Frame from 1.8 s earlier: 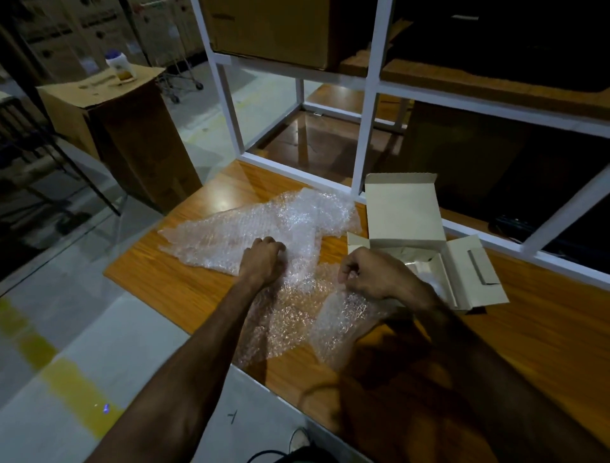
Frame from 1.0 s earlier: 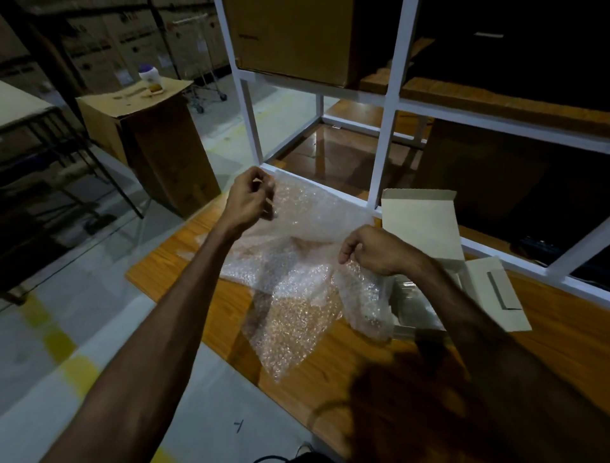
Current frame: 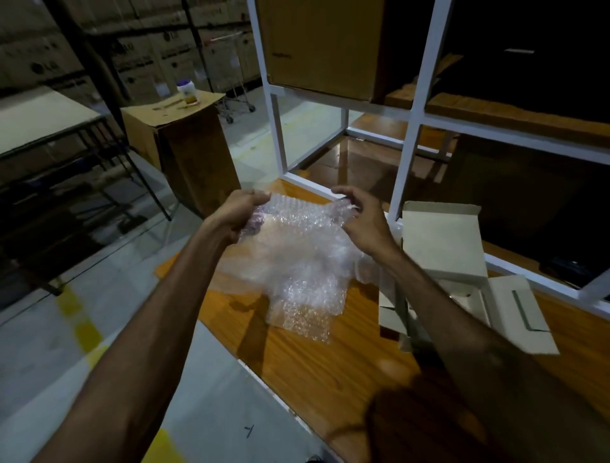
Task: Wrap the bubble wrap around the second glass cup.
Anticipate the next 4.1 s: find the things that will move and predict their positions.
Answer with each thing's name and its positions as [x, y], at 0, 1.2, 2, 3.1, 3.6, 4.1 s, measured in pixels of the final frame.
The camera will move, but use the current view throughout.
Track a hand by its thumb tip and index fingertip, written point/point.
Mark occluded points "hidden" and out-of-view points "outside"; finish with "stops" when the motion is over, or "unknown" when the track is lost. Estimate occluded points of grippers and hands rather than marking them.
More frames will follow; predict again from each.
rectangular bubble wrap sheet: [295, 234] [378, 367] [477, 458] [472, 453] [472, 454] [446, 447]
clear glass cup: [445, 294] [445, 294] [445, 294] [435, 294] [467, 284] [471, 424]
left hand: [268, 196]/[271, 204] [328, 308]/[334, 317] [460, 427]/[426, 386] [406, 393]/[393, 371] [402, 397]/[396, 378] [358, 382]/[344, 367]
right hand: [329, 214]/[332, 192] [497, 383]/[497, 363] outside [454, 295]/[461, 297] [484, 291]/[481, 288] [489, 453]/[482, 441]

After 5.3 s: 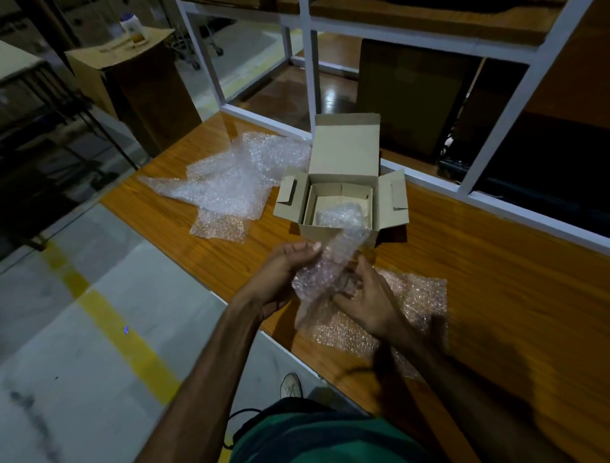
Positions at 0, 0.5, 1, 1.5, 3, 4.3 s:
rectangular bubble wrap sheet: [348, 296] [350, 299] [354, 305] [357, 304] [373, 299] [339, 293]
left hand: [320, 246]/[329, 261] [331, 270]/[320, 257] [332, 263]/[323, 269] [319, 293]/[333, 258] [332, 299]/[330, 282] [342, 298]/[333, 286]
right hand: [323, 293]/[341, 254] [332, 296]/[346, 248] [325, 294]/[352, 240] [330, 293]/[331, 267] [334, 300]/[333, 288] [356, 257]/[354, 243]

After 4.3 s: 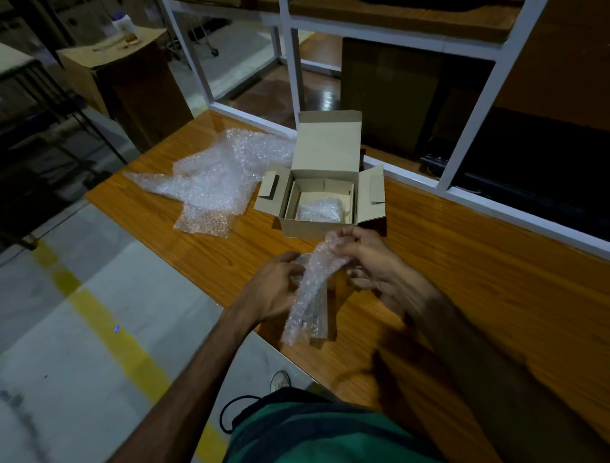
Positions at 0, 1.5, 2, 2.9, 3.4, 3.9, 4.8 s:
rectangular bubble wrap sheet: [315, 284] [308, 278] [310, 278] [305, 274] [308, 275] [308, 277] [304, 265]
clear glass cup: [311, 277] [307, 270] [310, 272] [306, 274] [308, 275] [308, 277] [304, 266]
left hand: [317, 288]/[311, 278] [307, 276]/[303, 245] [306, 271]/[302, 262] [321, 298]/[296, 263] [297, 298]/[291, 290] [306, 287]/[301, 260] [304, 278]/[296, 263]
right hand: [331, 248]/[330, 235] [306, 262]/[310, 254] [300, 257]/[304, 251] [308, 267]/[308, 270] [307, 271]/[304, 254] [303, 268]/[305, 255] [304, 260]/[311, 243]

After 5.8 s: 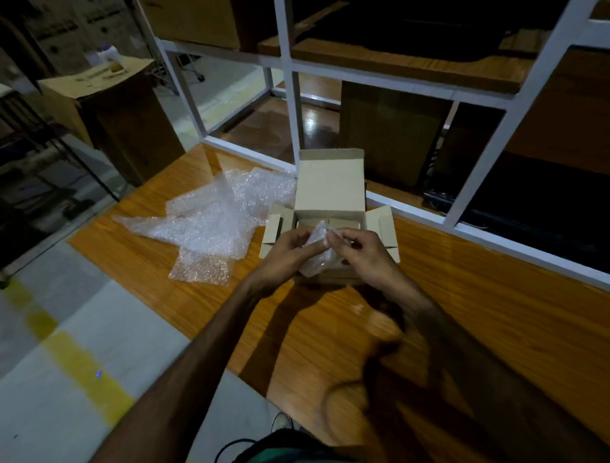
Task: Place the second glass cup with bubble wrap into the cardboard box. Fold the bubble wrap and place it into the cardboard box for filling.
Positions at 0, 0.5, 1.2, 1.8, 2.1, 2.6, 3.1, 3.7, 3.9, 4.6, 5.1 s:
rectangular bubble wrap sheet: [319, 250] [328, 219] [333, 229] [334, 229] [327, 228] [327, 228] [327, 228] [327, 228] [327, 228] hidden hidden
clear glass cup: [319, 250] [328, 219] [333, 229] [334, 230] hidden hidden hidden hidden hidden hidden hidden
wide bubble wrap piece: [217, 224] [217, 224] [217, 224] [217, 224] [217, 224] [217, 224] [226, 216] [205, 221] [199, 223] [233, 225] [225, 228]
left hand: [327, 239]/[332, 235] [336, 226]/[330, 205] [334, 236]/[334, 214] [312, 228]/[316, 228] [309, 242]/[310, 234] [237, 253]/[239, 244] [254, 229]/[248, 195] [170, 169]/[174, 170] [163, 172]/[170, 171] [198, 227]/[190, 202] [184, 194]/[181, 193]
right hand: [331, 232]/[321, 237] [335, 223]/[328, 218] [341, 231]/[340, 233] [349, 230]/[349, 228] [346, 237]/[345, 235] [284, 260]/[281, 256] [267, 215]/[266, 211] [210, 193]/[245, 159] [201, 198]/[215, 175] [238, 186]/[254, 163] [238, 192]/[239, 185]

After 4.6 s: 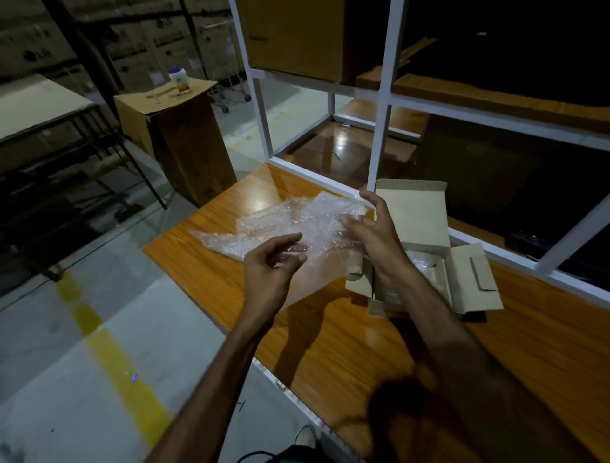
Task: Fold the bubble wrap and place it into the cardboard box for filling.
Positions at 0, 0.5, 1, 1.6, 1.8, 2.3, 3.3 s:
wide bubble wrap piece: [319, 253] [315, 256] [321, 244] [373, 271] [377, 283] [406, 274] [424, 281]
left hand: [301, 256]/[295, 230] [298, 224]/[293, 222] [300, 188]/[302, 200] [357, 256]/[349, 205] [376, 282]/[370, 235] [397, 252]/[385, 244] [410, 261]/[421, 256]
right hand: [341, 217]/[356, 195] [346, 224]/[347, 217] [340, 235]/[360, 193] [394, 239]/[393, 218] [394, 281]/[395, 235] [430, 256]/[435, 249] [463, 289]/[457, 278]

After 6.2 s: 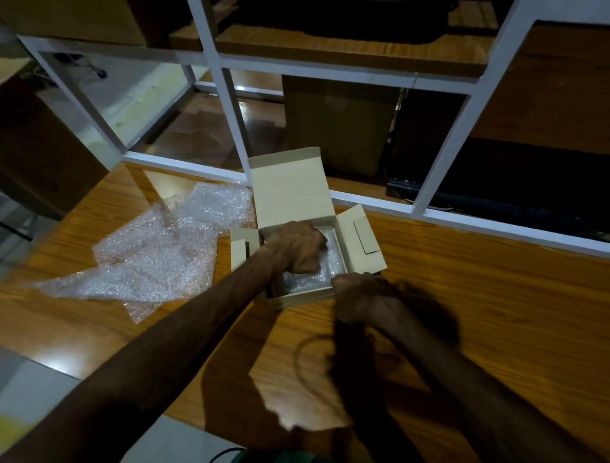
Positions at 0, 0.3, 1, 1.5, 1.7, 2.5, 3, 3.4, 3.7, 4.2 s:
wide bubble wrap piece: [313, 267] [314, 261] [306, 253] [306, 250] [306, 250] [301, 260] stops
long tapered bubble wrap piece: [143, 277] [143, 277] [143, 277] [143, 277] [143, 277] [143, 277] [132, 275] [119, 276] [115, 284] [162, 273]
left hand: [312, 259]/[324, 243] [300, 254]/[312, 237] [284, 295]/[270, 284] [286, 295]/[270, 287] [286, 294]/[269, 286] [225, 300]/[222, 283] [175, 297]/[175, 276] [162, 273]/[163, 277] [146, 265]/[146, 268] [151, 289]/[148, 264]

